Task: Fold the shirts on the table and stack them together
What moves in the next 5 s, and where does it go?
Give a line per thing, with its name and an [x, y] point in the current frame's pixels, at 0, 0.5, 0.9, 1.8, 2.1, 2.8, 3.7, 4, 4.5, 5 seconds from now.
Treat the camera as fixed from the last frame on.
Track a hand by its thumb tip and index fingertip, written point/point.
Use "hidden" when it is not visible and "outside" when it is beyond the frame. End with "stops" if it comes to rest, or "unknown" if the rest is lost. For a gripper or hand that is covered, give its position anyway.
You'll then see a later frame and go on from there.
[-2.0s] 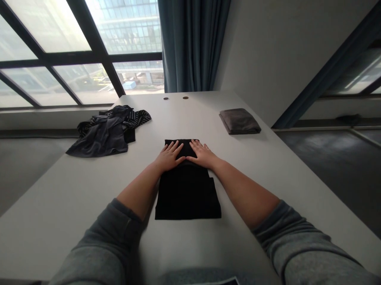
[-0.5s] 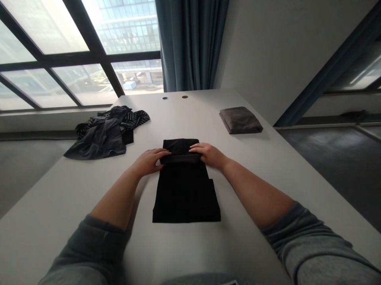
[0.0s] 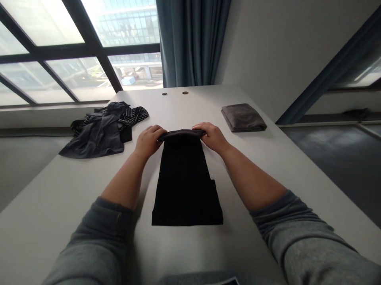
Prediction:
black shirt: [185, 179] [186, 182] [186, 182] [185, 180] [185, 178] [184, 178] [185, 198] [187, 198] [188, 193] [184, 193]
left hand: [163, 139]/[168, 135] [160, 155]/[172, 154] [181, 152]/[181, 141] [173, 148]/[164, 130] [170, 145]/[161, 129] [170, 163]/[168, 150] [154, 190]/[164, 193] [181, 201]/[187, 185] [187, 211]/[188, 186] [165, 190]/[158, 173]
right hand: [200, 135]/[190, 130] [205, 151]/[192, 153] [187, 151]/[186, 138] [189, 151]/[197, 136] [191, 150]/[194, 131] [194, 156]/[193, 151] [212, 191]/[199, 189] [209, 200]/[196, 203] [200, 202]/[196, 180] [201, 196]/[205, 174]

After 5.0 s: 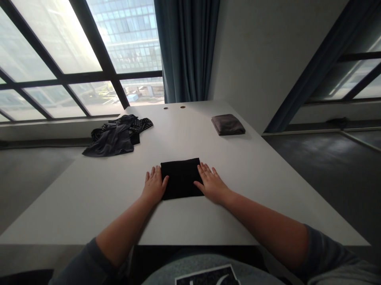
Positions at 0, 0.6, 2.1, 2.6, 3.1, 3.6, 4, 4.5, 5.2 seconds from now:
black shirt: [182, 179] [183, 178] [220, 110] [227, 116] [233, 121] stops
navy polo shirt: [114, 138] [114, 138] [114, 138] [114, 138] [114, 138] [114, 138] [114, 138] [114, 137] [158, 168]
left hand: [167, 177]/[162, 166] [165, 170]/[159, 156] [169, 168]/[168, 169] [169, 171]/[170, 171] [170, 172]/[170, 172] [170, 172]/[171, 172] [165, 173]/[168, 171] [126, 147]/[124, 147] [196, 191]/[195, 190]
right hand: [195, 179]/[198, 165] [195, 172]/[195, 164] [230, 109]/[239, 102] unknown

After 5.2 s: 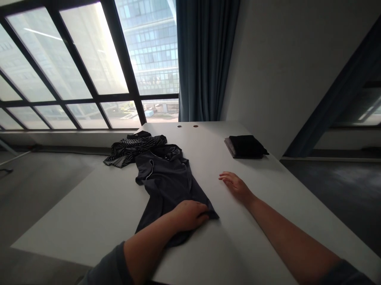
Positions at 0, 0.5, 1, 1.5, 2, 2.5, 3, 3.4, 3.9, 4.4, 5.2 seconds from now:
navy polo shirt: [170, 188] [175, 203] [170, 215] [174, 213] [186, 213] [192, 209] stops
left hand: [208, 221]/[207, 219] [162, 199]/[156, 188] [152, 219]/[153, 202] [169, 176]/[166, 168] [184, 174]/[180, 167] [190, 169]/[189, 168] [191, 169]/[192, 168] stops
right hand: [223, 179]/[219, 180] [202, 217]/[195, 200] [199, 223]/[198, 220] [188, 180]/[188, 177] [230, 166]/[228, 168] [195, 169]/[192, 169] [196, 168]/[193, 167] stops

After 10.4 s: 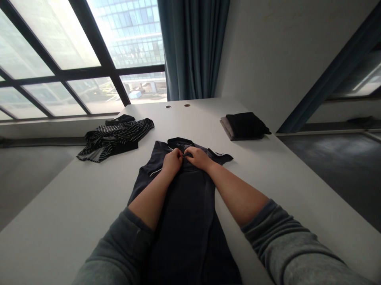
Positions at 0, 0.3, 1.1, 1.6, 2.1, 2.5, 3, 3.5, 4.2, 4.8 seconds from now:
right hand: [187, 157]/[183, 155] [187, 156]/[183, 155] [185, 153]/[182, 152] [187, 154]/[183, 153] [187, 153]/[185, 152] [188, 152]/[189, 147] [191, 152]/[187, 150] [190, 158]/[186, 157] [187, 154]/[186, 153] [188, 150]/[186, 151]

